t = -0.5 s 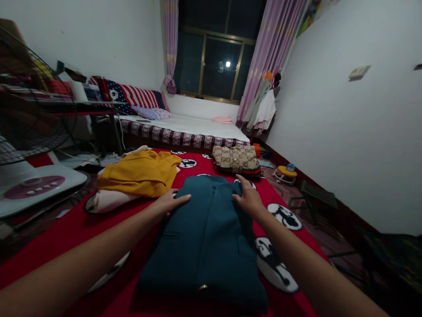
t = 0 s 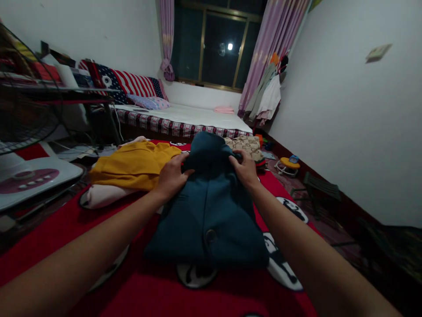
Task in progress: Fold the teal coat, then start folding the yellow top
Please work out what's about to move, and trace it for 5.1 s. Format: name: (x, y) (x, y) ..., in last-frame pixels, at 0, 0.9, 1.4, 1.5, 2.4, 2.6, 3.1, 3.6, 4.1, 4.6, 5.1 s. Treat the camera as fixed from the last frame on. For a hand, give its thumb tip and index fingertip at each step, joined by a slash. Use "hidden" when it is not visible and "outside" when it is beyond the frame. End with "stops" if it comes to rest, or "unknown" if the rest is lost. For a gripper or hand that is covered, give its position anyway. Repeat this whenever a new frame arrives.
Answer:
teal coat: (208, 204) (212, 211) (207, 217) (207, 217) (210, 219) (206, 226) (207, 220) (206, 218) (214, 215) (210, 179) (219, 216)
left hand: (194, 172)/(190, 157) (207, 218)/(209, 206) (236, 269)/(241, 258) (239, 265)/(242, 258) (197, 246)/(202, 244) (169, 213)/(173, 209) (161, 239)/(160, 240) (188, 245)/(185, 227) (189, 243)/(183, 225) (186, 246)/(184, 237) (240, 296)/(253, 279)
right hand: (230, 160)/(231, 155) (245, 206)/(238, 198) (251, 263)/(247, 259) (252, 267)/(248, 268) (217, 207)/(216, 193) unknown

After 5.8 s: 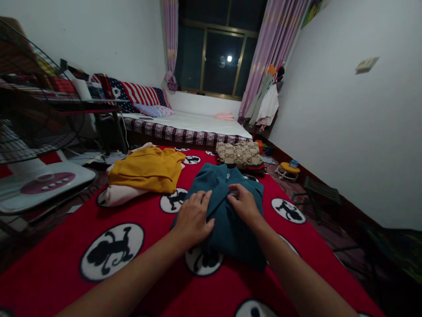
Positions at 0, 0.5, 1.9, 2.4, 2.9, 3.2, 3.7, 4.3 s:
left hand: (214, 218)/(213, 192) (206, 186)/(204, 189) (208, 187)/(205, 180) (208, 186)/(209, 194) (210, 181)/(216, 175) (224, 192)/(228, 183) (222, 181)/(223, 176) (200, 195)/(194, 185)
right hand: (230, 196)/(226, 189) (228, 186)/(225, 175) (223, 165)/(223, 168) (227, 161)/(226, 162) (254, 186)/(251, 181) (234, 193)/(233, 181) (235, 190)/(236, 181) (255, 197)/(261, 192)

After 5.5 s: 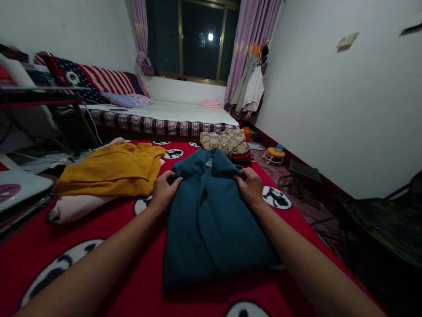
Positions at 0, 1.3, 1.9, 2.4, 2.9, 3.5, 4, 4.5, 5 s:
teal coat: (212, 218) (215, 222) (216, 214) (211, 216) (209, 211) (215, 226) (211, 226) (210, 226) (205, 221)
left hand: (183, 180)/(178, 181) (225, 216)/(225, 206) (235, 239)/(221, 236) (224, 253)/(233, 251) (244, 240)/(243, 219) (207, 195)/(214, 173) (197, 167)/(198, 167) (193, 160)/(192, 159) (197, 160)/(198, 167)
right hand: (236, 178)/(237, 176) (236, 207)/(231, 203) (229, 183)/(230, 185) (231, 180)/(232, 180) (235, 185)/(237, 176) (223, 189)/(224, 178) (224, 189)/(224, 178) (226, 184)/(231, 174) (225, 166)/(230, 161)

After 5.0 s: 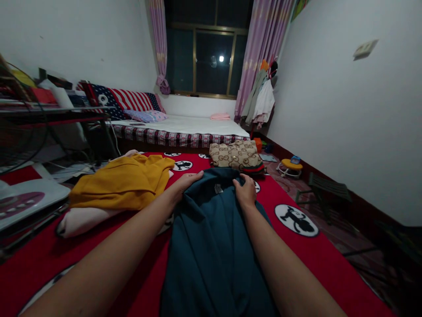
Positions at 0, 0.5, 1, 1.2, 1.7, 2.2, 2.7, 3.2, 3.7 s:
teal coat: (212, 242) (215, 242) (219, 242) (223, 249) (224, 244) (224, 246) (223, 250) (224, 260) (232, 262)
left hand: (205, 172)/(206, 179) (194, 171)/(190, 168) (187, 168)/(191, 170) (182, 174)/(181, 167) (202, 214)/(206, 201) (174, 260)/(175, 241) (193, 249)/(186, 229) (201, 277)/(197, 240) (204, 252)/(202, 226)
right hand: (235, 179)/(240, 173) (251, 173)/(246, 176) (253, 172)/(250, 176) (258, 181)/(259, 177) (240, 208)/(238, 195) (272, 246)/(278, 225) (259, 240)/(262, 224) (256, 266)/(255, 234) (264, 241)/(256, 214)

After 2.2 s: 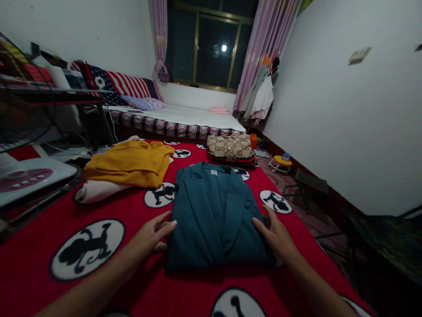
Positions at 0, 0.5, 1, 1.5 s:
left hand: (177, 220)/(176, 212) (192, 212)/(186, 202) (198, 228)/(195, 209) (202, 209)/(200, 197)
right hand: (253, 216)/(261, 203) (243, 209)/(247, 201) (239, 224)/(241, 207) (245, 205)/(243, 190)

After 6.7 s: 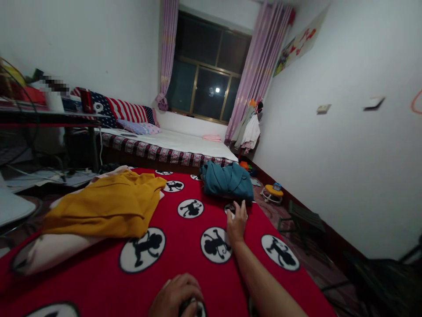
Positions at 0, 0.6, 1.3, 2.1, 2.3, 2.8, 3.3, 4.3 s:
yellow top: (109, 204) (109, 204) (109, 204) (147, 224) (174, 261) (179, 248) (183, 245) (212, 245)
left hand: (196, 304)/(203, 306) (192, 312)/(203, 308) (144, 227)/(150, 205) (199, 265)/(200, 258) outside (179, 253)/(178, 240) (202, 293)/(205, 270) (163, 247)/(170, 239)
right hand: (232, 207)/(234, 199) (203, 265)/(195, 265) (203, 260)/(197, 259) (235, 238)/(227, 237) (242, 236)/(231, 237) (215, 247)/(218, 234) (206, 250)/(205, 252) (242, 238)/(243, 237)

